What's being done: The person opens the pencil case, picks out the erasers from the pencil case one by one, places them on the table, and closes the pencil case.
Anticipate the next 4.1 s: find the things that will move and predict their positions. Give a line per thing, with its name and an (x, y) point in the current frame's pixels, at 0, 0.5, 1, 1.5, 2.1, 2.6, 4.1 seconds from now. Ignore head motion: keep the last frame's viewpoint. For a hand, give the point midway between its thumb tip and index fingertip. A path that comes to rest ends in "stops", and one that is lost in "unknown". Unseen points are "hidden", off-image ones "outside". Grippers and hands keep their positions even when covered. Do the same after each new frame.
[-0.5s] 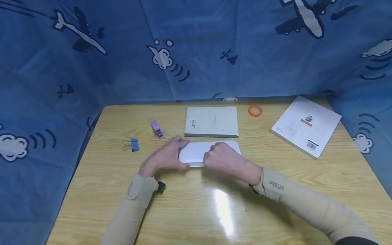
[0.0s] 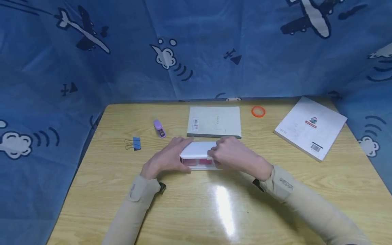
white plastic pencil case: (208, 154) (210, 152) (211, 146) (212, 144) stops
pale green eraser: hidden (195, 151) (195, 151) (195, 151) (195, 151) (195, 150) (255, 150)
left hand: (193, 152) (186, 146) (188, 146) (190, 149) stops
right hand: (219, 154) (213, 139) (213, 124) (217, 121) (201, 149) (197, 148) (256, 146)

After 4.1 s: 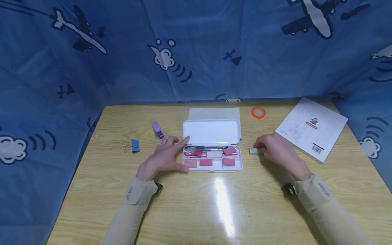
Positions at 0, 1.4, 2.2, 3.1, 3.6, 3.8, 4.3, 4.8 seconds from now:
white eraser: (214, 154) (214, 154) (213, 154) (239, 143) (274, 147) (280, 149) (278, 151) (277, 150)
right hand: (256, 148) (222, 149) (215, 154) (240, 141) (271, 145) (277, 147) (274, 148) (273, 147)

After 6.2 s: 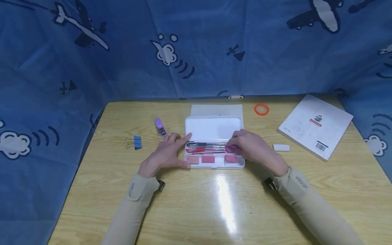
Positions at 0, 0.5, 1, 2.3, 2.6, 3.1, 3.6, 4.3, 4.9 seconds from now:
magenta-pink eraser: (232, 148) (231, 146) (247, 143) (261, 157) stops
right hand: (229, 148) (230, 147) (242, 144) (256, 158) (255, 157) (245, 151) (207, 158) (190, 156) (193, 160)

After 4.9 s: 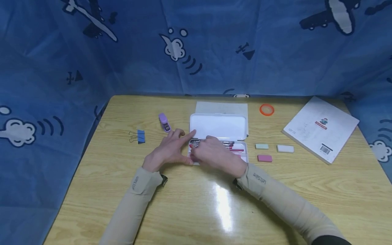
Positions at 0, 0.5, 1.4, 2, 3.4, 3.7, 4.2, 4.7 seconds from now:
salmon-pink eraser: (195, 157) (196, 157) (244, 144) (288, 161) stops
right hand: (197, 157) (196, 153) (245, 142) (287, 157) (285, 155) (279, 147) (227, 154) (215, 157)

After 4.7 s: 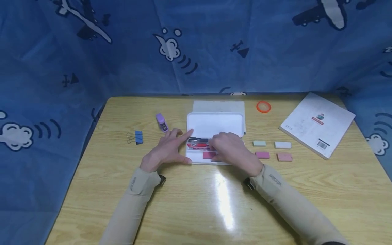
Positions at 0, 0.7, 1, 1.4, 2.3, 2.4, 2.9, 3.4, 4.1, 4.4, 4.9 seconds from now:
deep pink eraser: (209, 155) (210, 153) (210, 151) (235, 152) (266, 170) stops
right hand: (213, 156) (212, 155) (215, 152) (237, 151) (266, 166) (266, 166) (265, 165) (263, 160) (234, 155) (231, 155) (231, 155)

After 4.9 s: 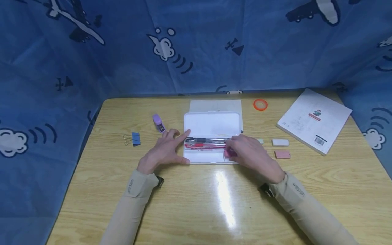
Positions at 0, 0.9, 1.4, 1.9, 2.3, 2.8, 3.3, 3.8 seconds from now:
bright pink eraser: (231, 152) (255, 153) (285, 163) (286, 165) (286, 166) (286, 167) hidden hidden
right hand: (228, 154) (250, 153) (279, 162) (282, 165) (281, 165) (260, 143) (236, 120) (235, 117)

